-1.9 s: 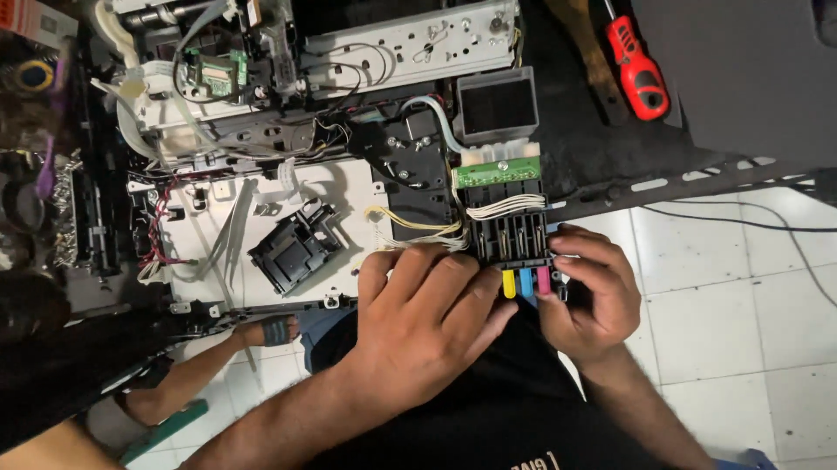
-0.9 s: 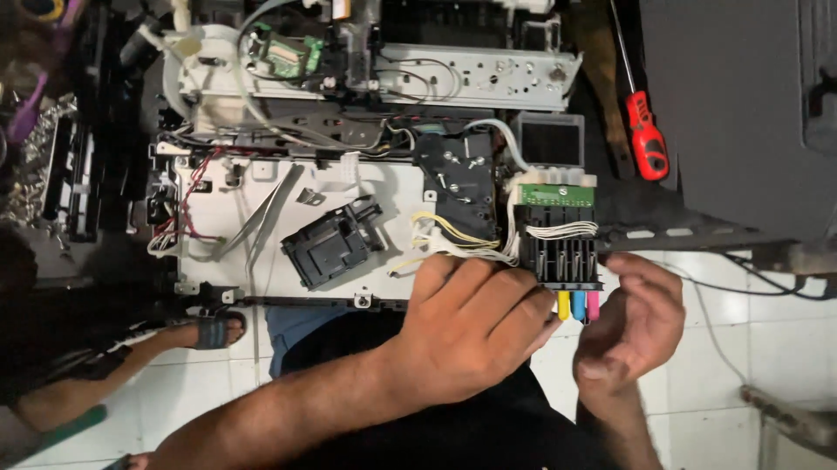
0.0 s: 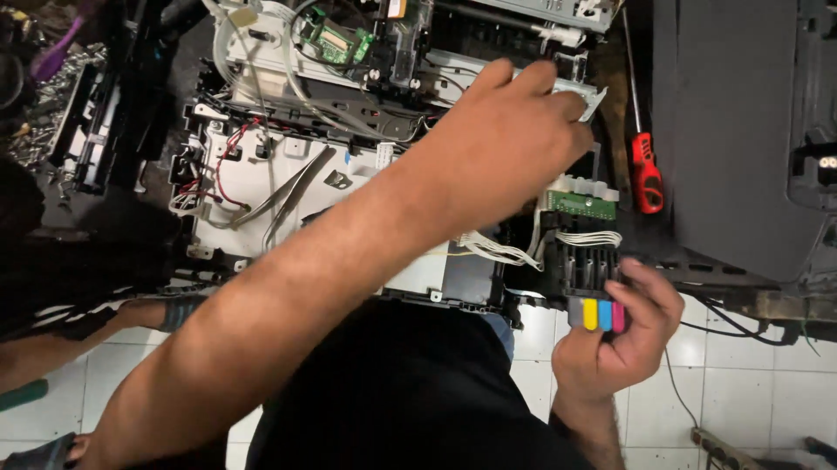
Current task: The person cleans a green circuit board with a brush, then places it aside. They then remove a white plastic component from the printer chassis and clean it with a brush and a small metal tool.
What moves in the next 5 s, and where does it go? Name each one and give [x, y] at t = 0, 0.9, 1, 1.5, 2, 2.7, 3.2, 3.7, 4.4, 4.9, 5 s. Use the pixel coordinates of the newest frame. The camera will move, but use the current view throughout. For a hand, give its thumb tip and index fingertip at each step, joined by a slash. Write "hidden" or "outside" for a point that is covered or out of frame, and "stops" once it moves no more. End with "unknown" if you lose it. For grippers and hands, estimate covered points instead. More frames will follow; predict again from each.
ink cartridge holder assembly with white plastic top: [583, 255] [590, 246] [592, 242] [618, 218] [642, 192] [633, 177] [583, 211] [574, 218] stops
left hand: [522, 152]/[544, 165] [527, 162]/[528, 178] [529, 159]/[534, 171] [621, 233]/[527, 177] [656, 212]/[597, 111] [643, 208]/[599, 115] [540, 247]/[580, 155] [538, 261]/[568, 166] [552, 268]/[565, 169] [545, 264]/[564, 177] [545, 262]/[565, 177]
right hand: [601, 305]/[609, 288] [602, 280]/[620, 287] [614, 278]/[622, 284] [534, 312]/[512, 298] [604, 329]/[614, 321] [636, 231]/[674, 155] [578, 253]/[634, 202] [569, 258]/[615, 210] [610, 223]/[616, 210] [602, 223]/[622, 215] [607, 222]/[622, 216]

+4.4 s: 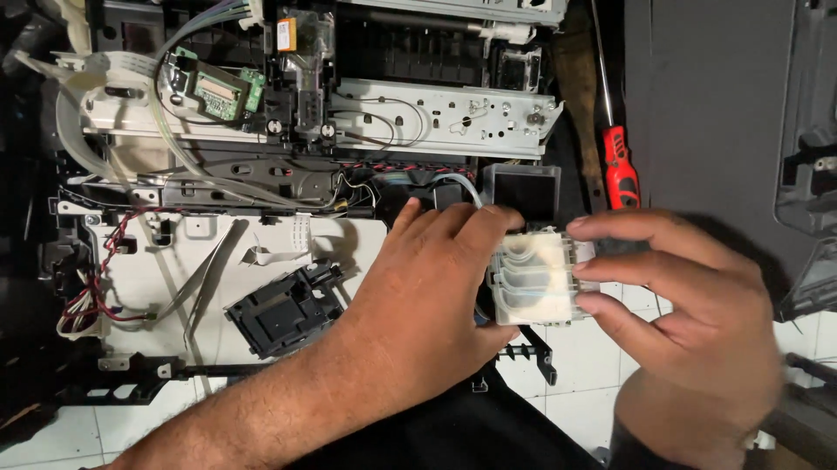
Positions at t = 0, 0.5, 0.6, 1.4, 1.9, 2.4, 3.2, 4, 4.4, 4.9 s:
ink cartridge holder assembly with white plastic top: [536, 278] [526, 298] [531, 298] [546, 326] [534, 339] [510, 340] [515, 349] [542, 281] [528, 318] [588, 327]
metal tweezers: [209, 277] [209, 277] [209, 277] [209, 277] [209, 277] [209, 277] [209, 277] [212, 260] [213, 253] [175, 269]
left hand: [514, 338]/[519, 226] [506, 332]/[520, 232] [506, 330]/[521, 232] [509, 334]/[523, 236] [503, 335]/[526, 245] [498, 332]/[521, 244] [497, 348]/[509, 237] [192, 305]/[165, 290] [196, 279]/[190, 270] [178, 295]/[169, 278]
right hand: [574, 289]/[579, 276] [565, 291]/[586, 287] [571, 288]/[586, 286] [585, 291]/[593, 300] [584, 293]/[593, 306] [577, 301]/[587, 306] [540, 331]/[587, 234] [563, 293]/[592, 193] [557, 331]/[597, 214] [664, 391]/[682, 252]

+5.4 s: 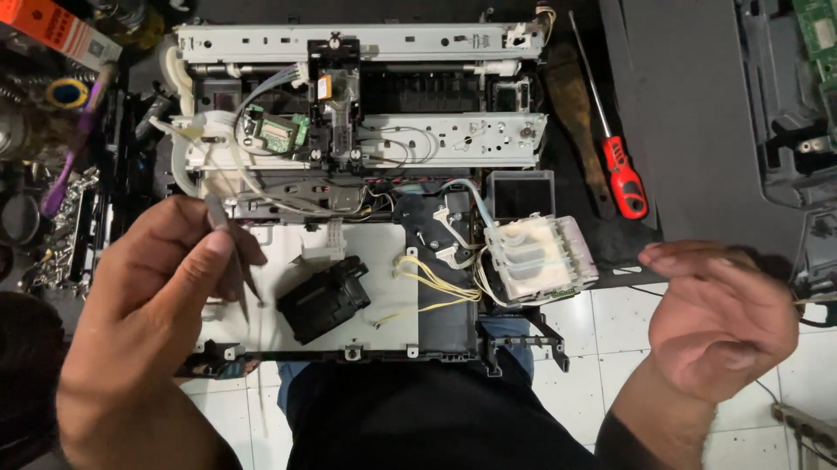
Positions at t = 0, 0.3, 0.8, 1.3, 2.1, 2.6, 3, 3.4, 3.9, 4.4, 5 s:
ink cartridge holder assembly with white plastic top: [539, 258] [539, 258] [539, 258] [581, 246] [593, 232] [597, 239] [602, 241] [602, 241] [600, 242] [596, 242] [600, 235]
metal tweezers: [232, 255] [197, 242] [633, 317] [751, 304] [671, 288] [603, 311] [655, 322] [644, 324] stops
left hand: [220, 237]/[230, 248] [185, 226]/[196, 224] [603, 327]/[621, 268] [553, 246]/[552, 248] [536, 235]/[549, 260] [549, 226]/[554, 255] [563, 229]/[562, 255] [566, 225]/[563, 251] [559, 221]/[566, 240] [546, 233]/[564, 245] [552, 230]/[560, 256]
right hand: [739, 356]/[720, 261] [727, 350]/[725, 278] [618, 346]/[648, 246] [829, 344]/[769, 302] [638, 296]/[703, 299] [575, 326]/[607, 334] [616, 301]/[635, 303] [607, 306]/[631, 302] [602, 305]/[631, 306] [599, 300]/[633, 301] [603, 293]/[631, 295]

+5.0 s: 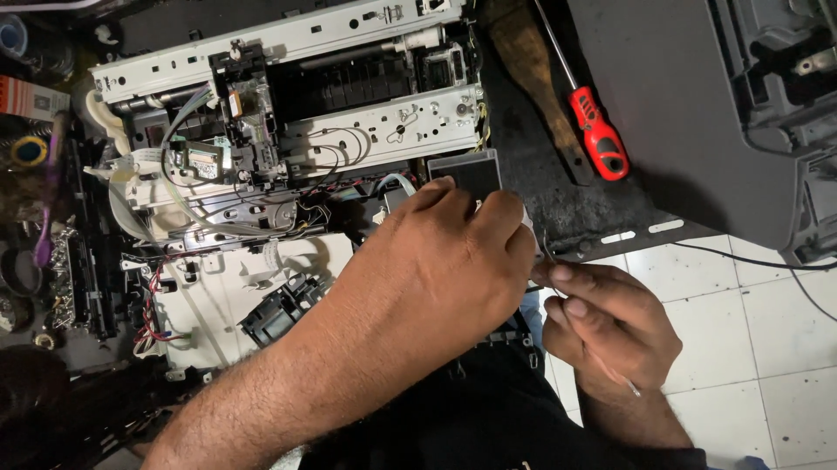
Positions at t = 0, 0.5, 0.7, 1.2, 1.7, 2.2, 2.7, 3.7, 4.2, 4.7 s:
ink cartridge holder assembly with white plastic top: [530, 232] [531, 232] [521, 249] [517, 247] [508, 249] [508, 249] [505, 248] [477, 251] [494, 244] [496, 243]
metal tweezers: [585, 324] [582, 324] [601, 313] [601, 307] [596, 306] [593, 308] [590, 305] [594, 296] [617, 306] [602, 332]
left hand: [471, 235]/[481, 264] [474, 244]/[485, 271] [458, 241]/[476, 271] [457, 245]/[471, 270] [445, 249]/[469, 265] [452, 252]/[459, 276] [440, 230]/[454, 257] [449, 257]/[438, 279] [467, 255]/[476, 270] [467, 258]/[470, 274]
right hand: [552, 290]/[572, 296] [551, 302]/[568, 294] [570, 297]/[591, 292] [585, 277]/[600, 290] [579, 274]/[598, 288] [572, 289]/[596, 295] [567, 286]/[587, 291] [575, 278]/[599, 285] [598, 295]/[625, 300] [569, 309]/[597, 316]

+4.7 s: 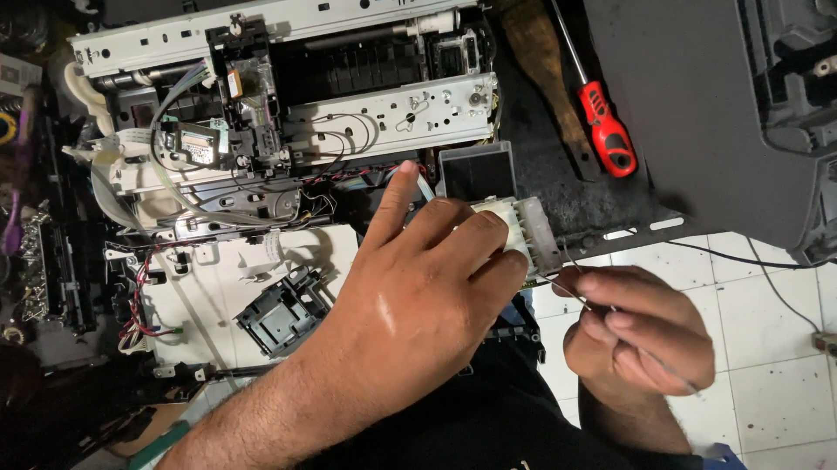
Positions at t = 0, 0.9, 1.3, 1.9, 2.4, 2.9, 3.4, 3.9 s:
ink cartridge holder assembly with white plastic top: [521, 238] [526, 247] [532, 250] [518, 256] [507, 255] [501, 254] [480, 257] [476, 258]
metal tweezers: [621, 329] [576, 325] stops
left hand: [490, 253]/[493, 269] [502, 280]/[490, 271] [505, 247]/[500, 255] [472, 265]/[487, 266] [446, 267]/[461, 290] [479, 289]/[473, 285] [474, 306]/[440, 294] [469, 284]/[440, 298]
right hand: [586, 306]/[619, 313] [559, 308]/[569, 334] [555, 313]/[567, 335] [567, 308]/[578, 313] [566, 310]/[577, 314] [570, 313]/[578, 312] [568, 314]/[580, 315] [564, 317]/[579, 317]

